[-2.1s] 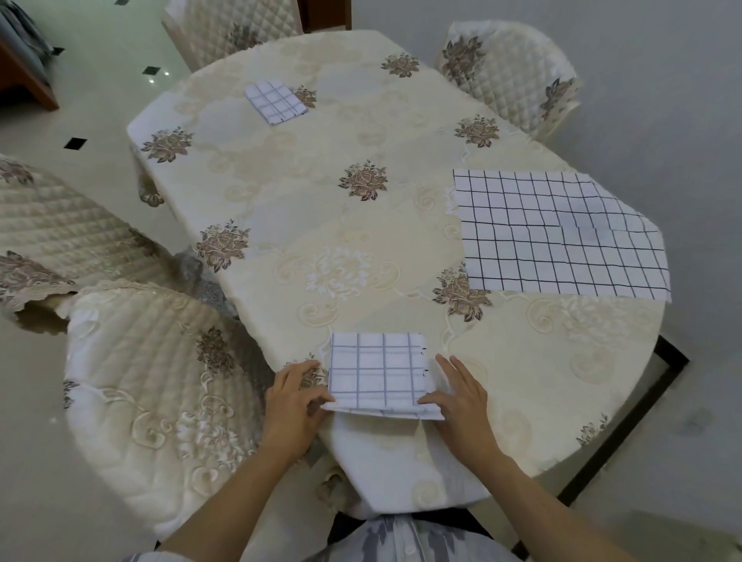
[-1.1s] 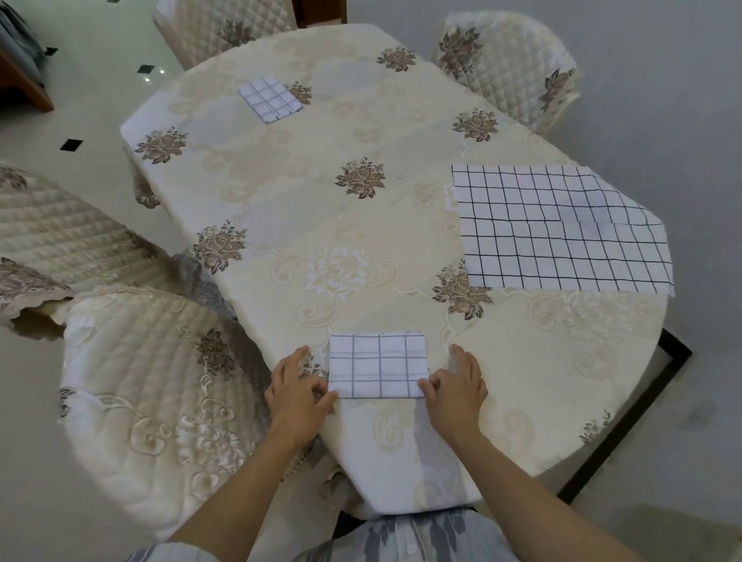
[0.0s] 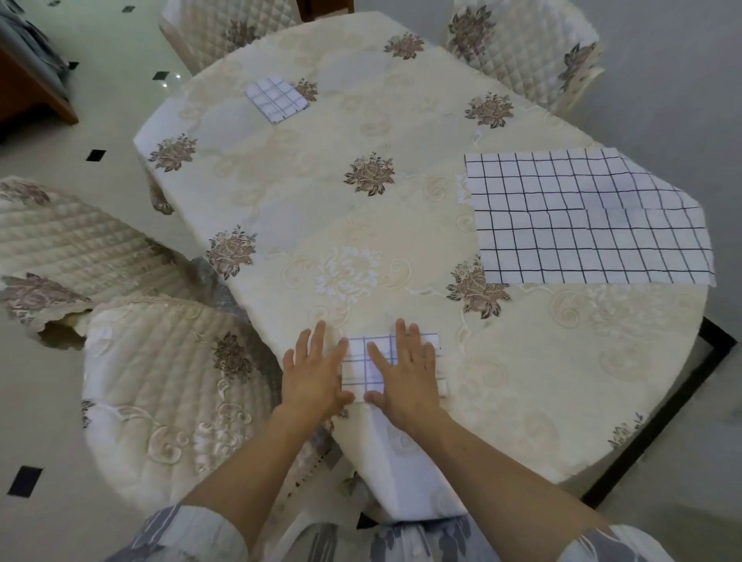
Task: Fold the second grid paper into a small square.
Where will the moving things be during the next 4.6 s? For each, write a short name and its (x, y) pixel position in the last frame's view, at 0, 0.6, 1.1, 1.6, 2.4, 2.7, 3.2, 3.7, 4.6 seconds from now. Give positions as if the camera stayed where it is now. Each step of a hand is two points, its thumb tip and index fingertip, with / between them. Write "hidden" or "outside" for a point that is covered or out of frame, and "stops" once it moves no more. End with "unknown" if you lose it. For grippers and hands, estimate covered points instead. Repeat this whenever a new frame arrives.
small folded white grid paper: (387, 367) (392, 369) (393, 368) (396, 360) (400, 357) (398, 377) (377, 346) (272, 314) (86, 195)
left hand: (354, 391)/(343, 334) (354, 393)/(342, 331) (360, 401)/(363, 358) (346, 399)/(351, 386) (337, 353)/(336, 361) (323, 369)/(314, 376) (290, 393)/(251, 313) (110, 386)/(71, 305) outside
right hand: (366, 387)/(374, 338) (429, 390)/(441, 332) (420, 407)/(426, 346) (420, 403)/(426, 345) (432, 367)/(434, 358) (439, 391)/(438, 376) (416, 368)/(429, 374) (285, 348)/(285, 335) (69, 195)/(76, 198)

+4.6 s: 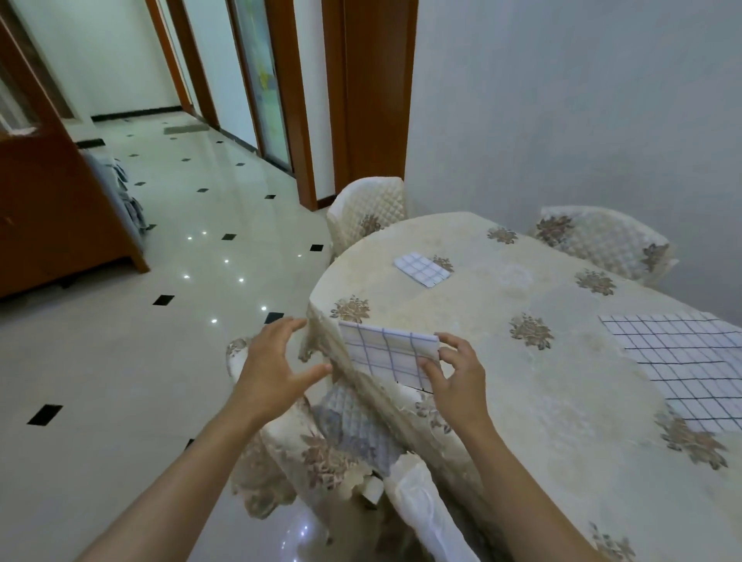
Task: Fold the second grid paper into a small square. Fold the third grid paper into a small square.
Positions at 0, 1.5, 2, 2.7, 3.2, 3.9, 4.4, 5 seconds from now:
small folded white grid paper: (392, 356) (354, 257) (384, 253) (450, 283) (468, 298) stops
left hand: (331, 363)/(307, 319) (307, 214)/(316, 203) (360, 209)/(372, 205) (415, 226)/(426, 222) (427, 236)/(438, 230) (429, 227)/(441, 224) (395, 226)/(410, 227) (298, 259)/(323, 264)
right hand: (423, 359)/(425, 362) (350, 252)/(356, 251) (379, 244)/(383, 246) (452, 271)/(458, 279) (482, 287)/(488, 292) (460, 270)/(473, 273) (375, 235)/(392, 244) (240, 265)/(247, 279)

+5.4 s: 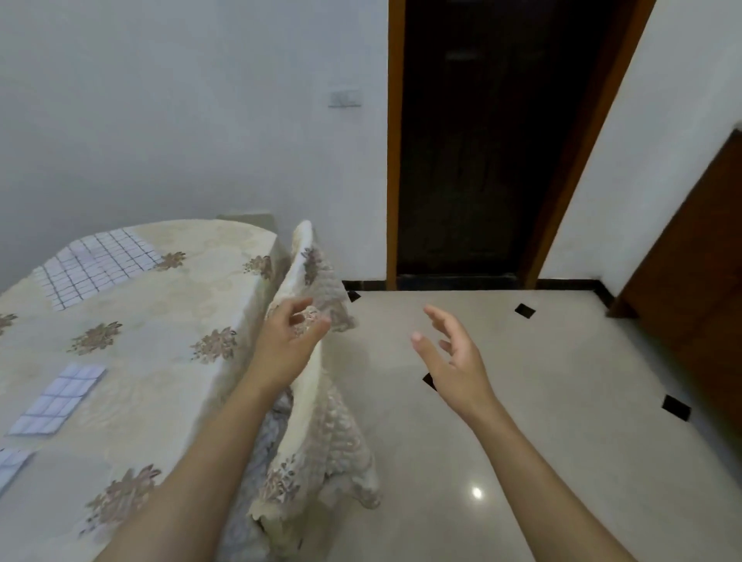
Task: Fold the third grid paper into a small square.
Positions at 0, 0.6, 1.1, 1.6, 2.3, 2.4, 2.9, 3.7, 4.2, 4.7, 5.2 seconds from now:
left hand: (327, 315)/(314, 297) (399, 222)/(388, 214) (391, 207)/(381, 203) (367, 171)/(356, 169) (289, 154)/(278, 155) (279, 156)/(268, 156) (237, 148)/(225, 149) (154, 162)/(141, 167) (92, 167)/(79, 171) (24, 191)/(12, 199) (18, 217)/(12, 226)
right hand: (415, 333)/(424, 306) (453, 222)/(464, 205) (437, 201)/(443, 191) (402, 165)/(402, 159) (311, 144)/(307, 140) (302, 146)/(298, 143) (252, 136)/(246, 134) (166, 151)/(158, 149) (97, 155)/(87, 155) (23, 172)/(7, 172) (0, 203)/outside

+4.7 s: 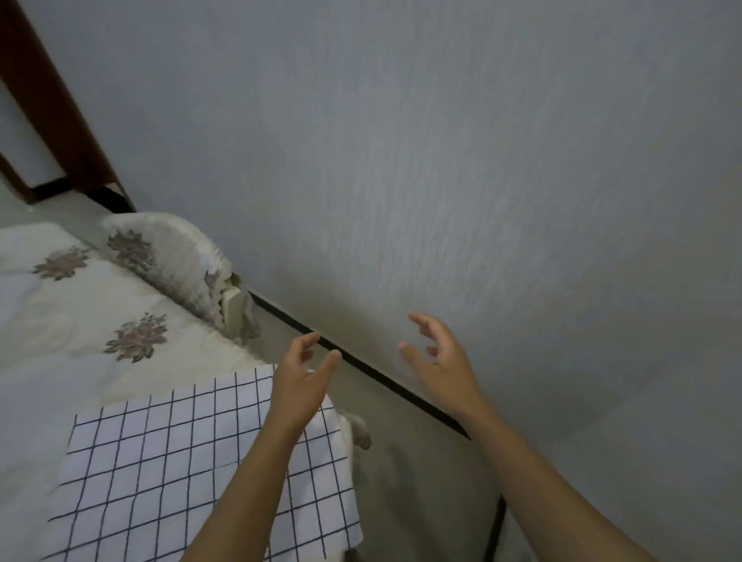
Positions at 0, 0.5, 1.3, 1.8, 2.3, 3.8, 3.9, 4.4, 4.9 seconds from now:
large white paper with black grid: (203, 477) (203, 477) (203, 477) (203, 477) (217, 481) (193, 494) (191, 493) (178, 497) (159, 501)
left hand: (335, 350)/(320, 332) (256, 350)/(234, 345) (316, 451)/(282, 477) (367, 461)/(325, 486) (362, 513)/(341, 507) (304, 546)/(303, 546) (295, 551)/(295, 553) outside outside
right hand: (402, 340)/(410, 312) (311, 318)/(307, 297) (308, 366)/(282, 355) (335, 421)/(302, 419) (352, 435)/(322, 432) (317, 396)/(315, 399) (311, 392)/(312, 394) (255, 376)/(258, 376) (166, 382)/(168, 379)

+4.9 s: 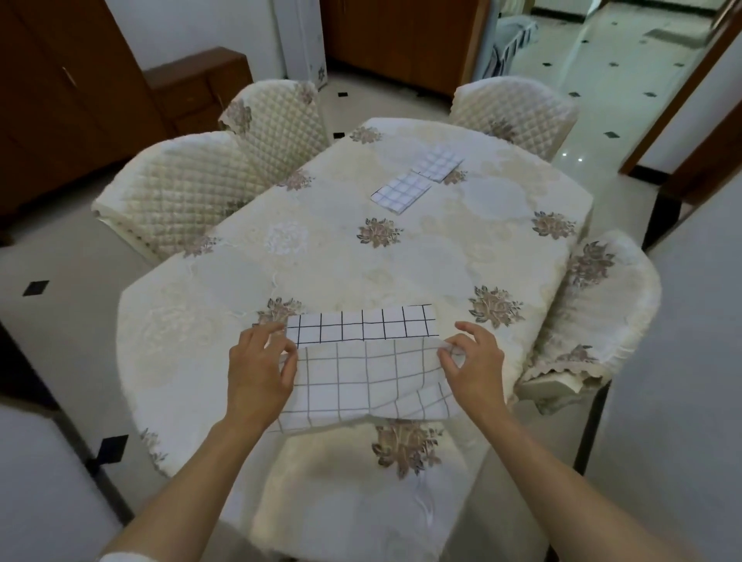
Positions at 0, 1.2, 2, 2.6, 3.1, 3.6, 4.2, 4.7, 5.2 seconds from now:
large white paper with black grid: (365, 369) (359, 347) (363, 352) (364, 357) (355, 354) (346, 351) (347, 351) (338, 356) (352, 362)
left hand: (289, 360)/(292, 356) (349, 376)/(351, 342) (337, 410)/(329, 366) (285, 413)/(275, 382) (287, 416)/(291, 380) (285, 404)/(290, 388) (292, 416)/(293, 409) (331, 427)/(329, 422) (322, 375)/(330, 345)
right hand: (443, 350)/(445, 351) (355, 382)/(356, 338) (380, 398)/(389, 357) (422, 409)/(435, 381) (349, 411)/(365, 381) (325, 430)/(352, 393) (348, 433)/(377, 407) (373, 429)/(370, 420) (383, 417)/(379, 422)

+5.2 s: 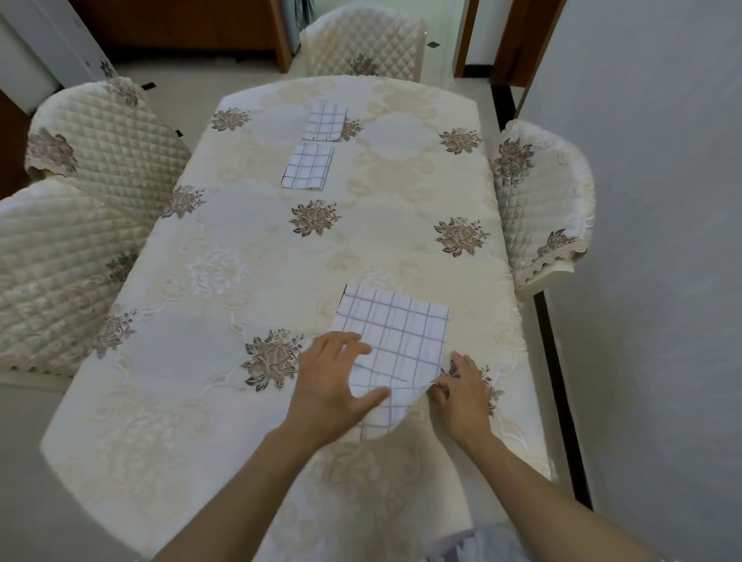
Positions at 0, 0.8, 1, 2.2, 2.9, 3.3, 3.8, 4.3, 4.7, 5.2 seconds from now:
large white paper with black grid: (380, 357) (386, 336) stops
left hand: (385, 389)/(368, 354) (328, 355)/(321, 361) (327, 348)/(320, 361) (367, 369)/(363, 342) (333, 359)/(336, 326) (353, 381)/(361, 346) (367, 376)/(366, 344) (371, 379)/(394, 336) (382, 381)/(405, 339) (395, 382)/(415, 344)
right hand: (437, 388)/(434, 394) (433, 377)/(437, 393) (433, 374)/(437, 391) (399, 370)/(410, 335) (429, 377)/(437, 338) (423, 371)/(441, 330) (434, 356)/(453, 312) (425, 383)/(443, 330) stops

